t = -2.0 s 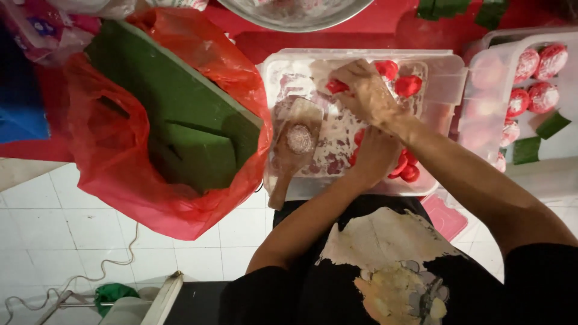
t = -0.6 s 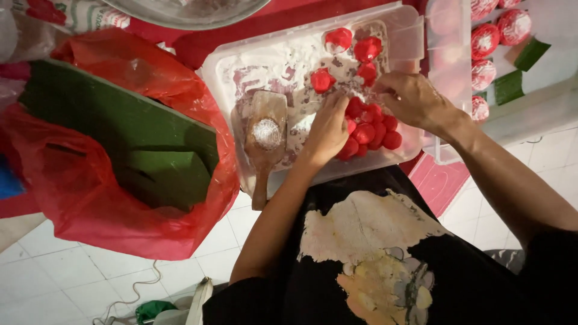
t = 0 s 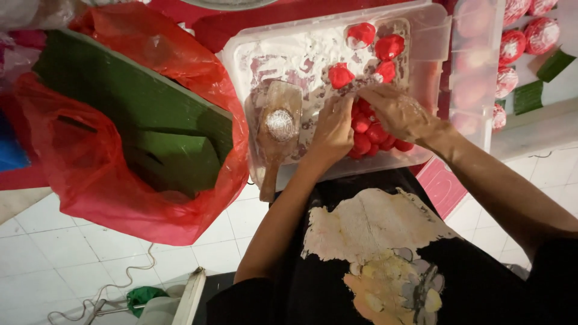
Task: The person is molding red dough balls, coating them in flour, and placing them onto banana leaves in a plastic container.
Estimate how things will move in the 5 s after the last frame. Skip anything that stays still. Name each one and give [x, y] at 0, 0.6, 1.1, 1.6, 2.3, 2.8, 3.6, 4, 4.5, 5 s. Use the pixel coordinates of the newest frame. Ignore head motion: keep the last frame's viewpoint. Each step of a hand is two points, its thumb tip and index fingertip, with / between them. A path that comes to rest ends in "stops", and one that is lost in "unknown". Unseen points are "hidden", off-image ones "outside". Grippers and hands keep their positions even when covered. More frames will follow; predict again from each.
left hand: [347, 128]/[355, 96] [353, 128]/[356, 103] [363, 123]/[358, 116] [354, 130]/[357, 110] [353, 132]/[359, 109] [352, 135]/[361, 110] [349, 132]/[349, 119] [347, 135]/[343, 124] [346, 131]/[344, 125] [346, 128]/[346, 119]
right hand: [369, 107]/[356, 96] [365, 108]/[362, 100] [371, 116]/[368, 109] [370, 105]/[367, 98] [359, 128]/[365, 114] [360, 130]/[368, 115] [357, 131]/[359, 123] [357, 125]/[358, 121] [359, 127]/[359, 120] [352, 131]/[359, 118]

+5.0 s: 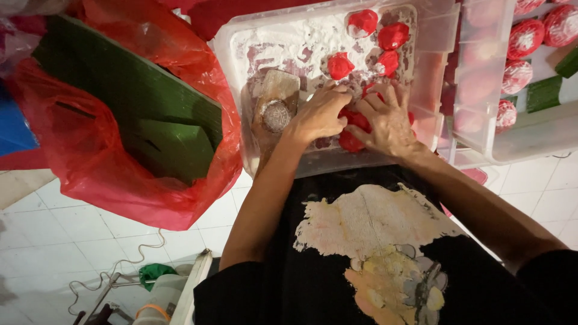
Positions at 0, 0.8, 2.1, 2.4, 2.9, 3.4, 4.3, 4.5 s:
red dough ball: [344, 114] [336, 110] [298, 53] stops
left hand: [345, 122]/[345, 112] [340, 117]/[342, 101] [313, 100]/[312, 83] [331, 129]/[339, 103] [350, 137]/[340, 103] [359, 137]/[343, 102] [357, 130]/[354, 105] [360, 131]/[358, 103]
right hand: [349, 125]/[357, 112] [349, 122]/[349, 115] [300, 64]/[290, 40] [349, 90]/[344, 95] [370, 134]/[365, 119] [370, 135]/[363, 120] [411, 116]/[407, 109] [398, 149]/[407, 116]

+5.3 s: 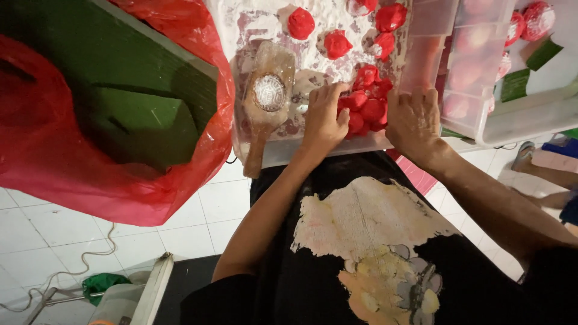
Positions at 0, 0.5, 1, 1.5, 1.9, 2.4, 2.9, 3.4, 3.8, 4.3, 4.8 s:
small smooth red dough ball: hidden hidden [396, 129] [353, 83] [328, 15] stops
left hand: [346, 113]/[348, 89] [344, 113]/[346, 89] [350, 108]/[353, 89] [340, 106]/[339, 84] [315, 98]/[320, 81] [356, 119]/[363, 98] [334, 108]/[343, 86] [360, 119]/[369, 85] [359, 89]/[374, 59] [360, 95]/[373, 66] [370, 85]/[367, 83]
right hand: [394, 129]/[397, 90] [394, 130]/[396, 91] [397, 135]/[390, 108] [352, 96]/[345, 67] [344, 21]/outside [403, 110]/[400, 80] [396, 118]/[398, 72] [388, 112]/[383, 64] [380, 86]/[378, 69] [377, 84]/[371, 66] [380, 96]/[374, 82]

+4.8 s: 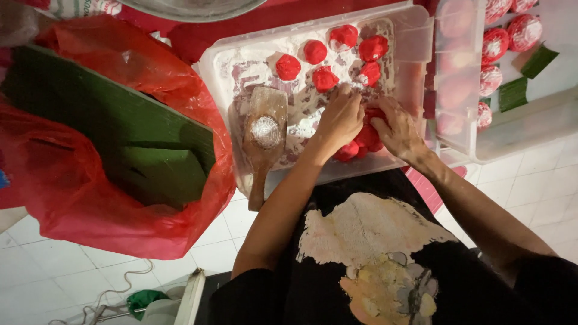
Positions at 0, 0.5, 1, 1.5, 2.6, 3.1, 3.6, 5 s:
lumpy red dough ball: hidden hidden [358, 112] [353, 110] [350, 109] [351, 108] [349, 106] [346, 103]
left hand: [362, 108]/[359, 106] [363, 115]/[360, 112] [362, 110]/[361, 109] [360, 95]/[358, 95] [365, 115]/[358, 101] [362, 117]/[361, 99] [358, 113]/[361, 99] [355, 109]/[356, 98]
right hand: [372, 118]/[364, 106] [373, 117]/[370, 101] [375, 116]/[374, 104] [364, 111]/[365, 100] [369, 113]/[368, 103] [358, 123]/[363, 108] [357, 119]/[361, 109] [361, 113]/[368, 103]

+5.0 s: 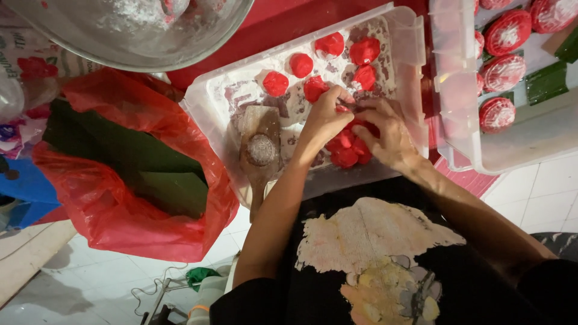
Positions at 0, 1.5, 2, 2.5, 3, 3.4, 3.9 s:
lumpy red dough ball: [342, 109] [340, 109] [336, 110] [336, 117] [329, 119] [328, 124] [330, 115]
left hand: [351, 116]/[354, 102] [356, 115]/[353, 99] [347, 119]/[350, 97] [341, 131]/[346, 104] [340, 120]/[342, 109] [324, 101]/[328, 101] [348, 124]/[333, 100]
right hand: [353, 123]/[359, 113] [344, 132]/[354, 116] [345, 127]/[348, 119] [343, 123]/[343, 121] [351, 117]/[349, 112] [337, 136]/[333, 101] [346, 120]/[343, 111]

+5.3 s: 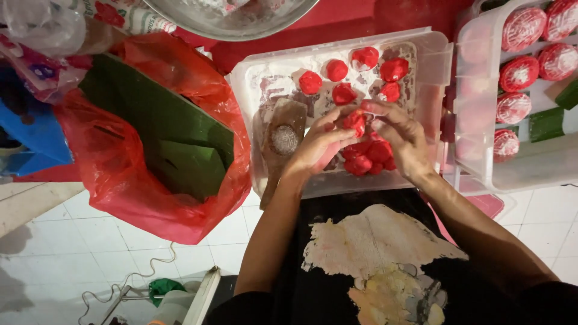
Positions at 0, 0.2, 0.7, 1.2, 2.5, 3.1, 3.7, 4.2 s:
lumpy red dough ball: [354, 123] [353, 124] [352, 128] [342, 129] [281, 88] [278, 84] [275, 79] [275, 79]
left hand: [356, 132]/[360, 107] [358, 136]/[358, 109] [360, 144]/[359, 114] [352, 128]/[352, 113] [282, 93]/[271, 73] [292, 117]/[274, 98] [332, 157]/[332, 137] [370, 174]/[362, 138]
right hand: [369, 125]/[362, 109] [358, 137]/[362, 114] [354, 130]/[356, 118] [363, 123]/[354, 113] [416, 196]/[431, 220] outside [366, 118]/[353, 107] [398, 168]/[393, 121]

